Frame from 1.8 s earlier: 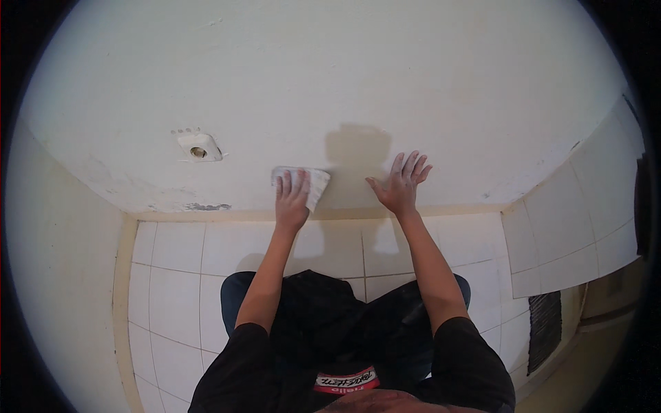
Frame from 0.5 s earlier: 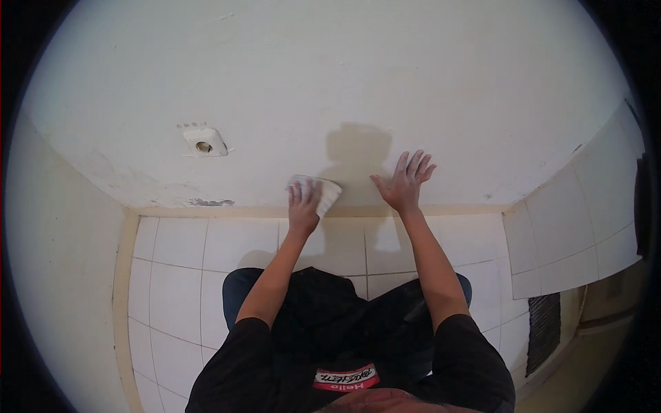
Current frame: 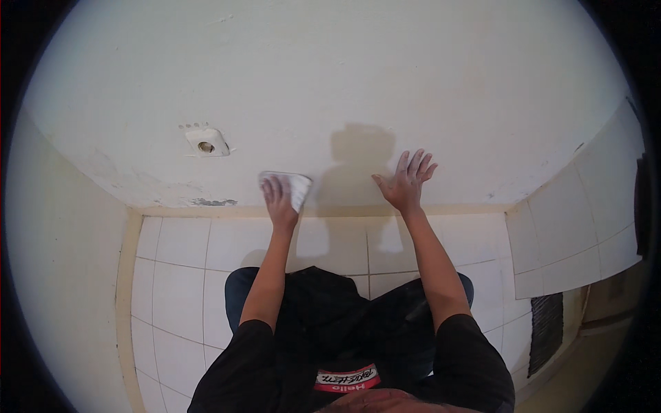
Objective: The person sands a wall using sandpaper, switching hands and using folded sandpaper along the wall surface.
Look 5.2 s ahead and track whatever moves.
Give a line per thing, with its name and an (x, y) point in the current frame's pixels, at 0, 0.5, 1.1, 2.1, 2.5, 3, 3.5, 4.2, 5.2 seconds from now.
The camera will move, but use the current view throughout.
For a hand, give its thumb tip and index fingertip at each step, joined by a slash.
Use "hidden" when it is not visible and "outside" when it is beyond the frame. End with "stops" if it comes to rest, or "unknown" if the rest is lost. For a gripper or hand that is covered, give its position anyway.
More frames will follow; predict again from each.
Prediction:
folded sandpaper sheet: (288, 187) (264, 185) (313, 192) (328, 197) (306, 191) (259, 192) (334, 205) (251, 193) (323, 199)
left hand: (292, 196)/(284, 177) (280, 195)/(257, 178) (311, 200)/(311, 180) (322, 206)/(324, 184) (305, 200)/(306, 181) (276, 204)/(254, 184) (329, 214)/(336, 195) (268, 205)/(246, 186) (316, 206)/(323, 188)
right hand: (375, 175)/(407, 151) (375, 177)/(408, 152) (364, 186)/(382, 159) (361, 189)/(377, 161) stops

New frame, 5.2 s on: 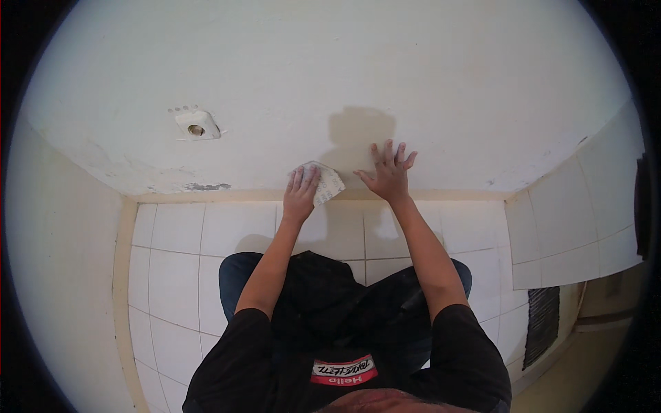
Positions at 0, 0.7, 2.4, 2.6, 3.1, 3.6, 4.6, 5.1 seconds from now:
folded sandpaper sheet: (318, 182) (231, 172) (308, 175) (264, 171) (286, 172) (288, 174) (317, 177) (232, 172)
left hand: (311, 189)/(318, 171) (247, 185)/(227, 167) (304, 184)/(306, 165) (266, 180)/(256, 160) (290, 182)/(279, 161) (288, 182)/(282, 163) (310, 187)/(321, 166) (253, 186)/(230, 167)

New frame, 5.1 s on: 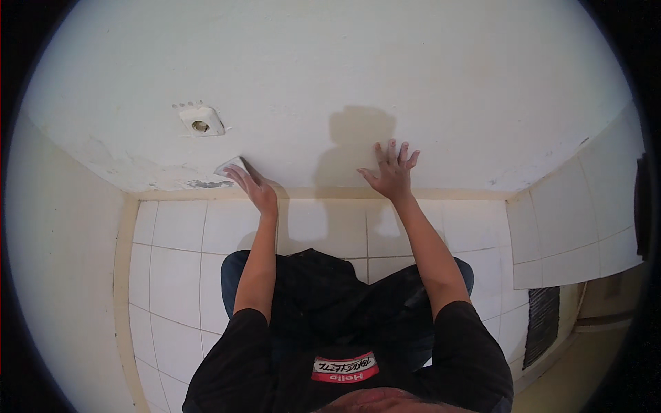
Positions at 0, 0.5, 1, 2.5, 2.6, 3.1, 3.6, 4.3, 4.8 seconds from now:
folded sandpaper sheet: (237, 169) (332, 176) (259, 169) (257, 171) (274, 171) (327, 182) (256, 168) (316, 177) (264, 170)
left hand: (258, 183)/(234, 163) (324, 187)/(338, 167) (270, 182)/(255, 159) (273, 185)/(252, 163) (283, 185)/(266, 161) (318, 192)/(332, 172) (266, 182)/(250, 159) (315, 189)/(317, 169) (271, 180)/(259, 160)

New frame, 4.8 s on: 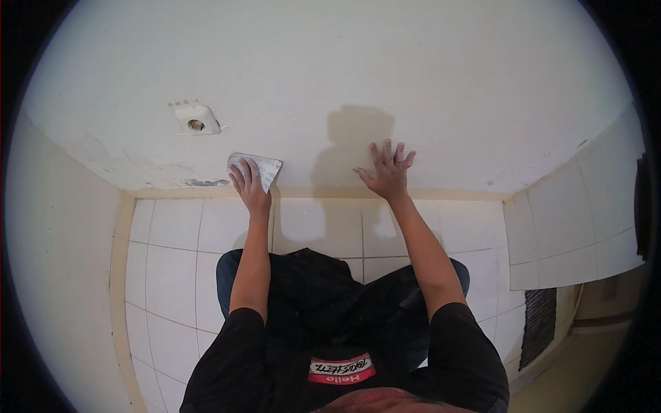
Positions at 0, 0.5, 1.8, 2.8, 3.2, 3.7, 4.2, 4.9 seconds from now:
folded sandpaper sheet: (257, 169) (313, 174) (314, 174) (264, 164) (324, 178) (239, 166) (319, 180) (335, 207)
left hand: (265, 179)/(252, 159) (308, 186)/(311, 164) (308, 186)/(316, 165) (272, 178)/(260, 154) (314, 187)/(328, 170) (251, 180)/(238, 157) (314, 193)/(320, 169) (323, 209)/(331, 205)
right hand: (357, 169)/(370, 142) (356, 168)/(369, 142) (356, 168)/(370, 141) (357, 169)/(373, 142) (355, 168)/(371, 142) (355, 168)/(371, 141) (357, 168)/(371, 143) (330, 206)/(327, 201)

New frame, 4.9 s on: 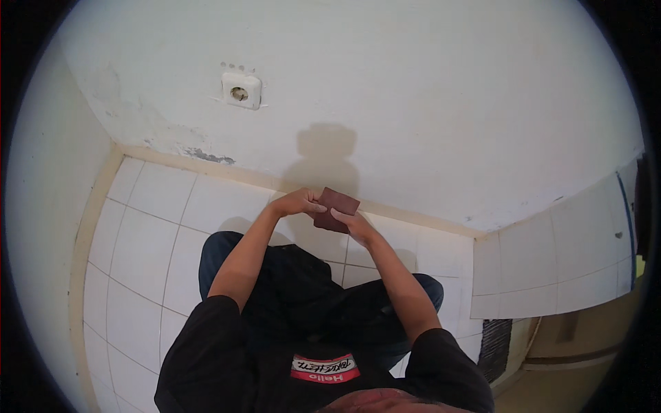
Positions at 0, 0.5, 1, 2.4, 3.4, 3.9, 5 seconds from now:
folded sandpaper sheet: (337, 211) (345, 212) (343, 199) (350, 200) (348, 200) (360, 192) (344, 208)
left hand: (325, 210)/(332, 209) (295, 153)/(278, 128) (293, 155)/(274, 129) (310, 169)/(294, 140) unknown
right hand: (333, 209)/(329, 204) (354, 199)/(341, 196) (350, 193)/(338, 186) (354, 195)/(345, 191) (354, 193)/(343, 187) (369, 185)/(357, 182) (350, 200)/(341, 194)

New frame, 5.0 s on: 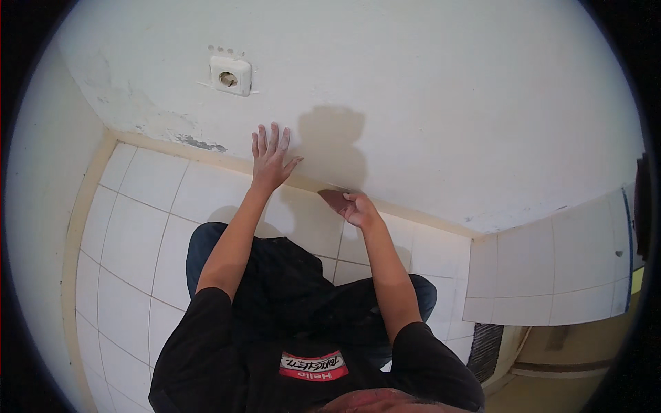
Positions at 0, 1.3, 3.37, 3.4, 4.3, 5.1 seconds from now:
folded sandpaper sheet: (338, 200) (363, 186) (366, 187) (364, 188) (346, 195) (361, 193)
right hand: (344, 192)/(334, 185) (371, 183)/(366, 175) (372, 187)/(360, 177) (371, 188)/(360, 177) (354, 190)/(341, 180) (372, 190)/(355, 180)

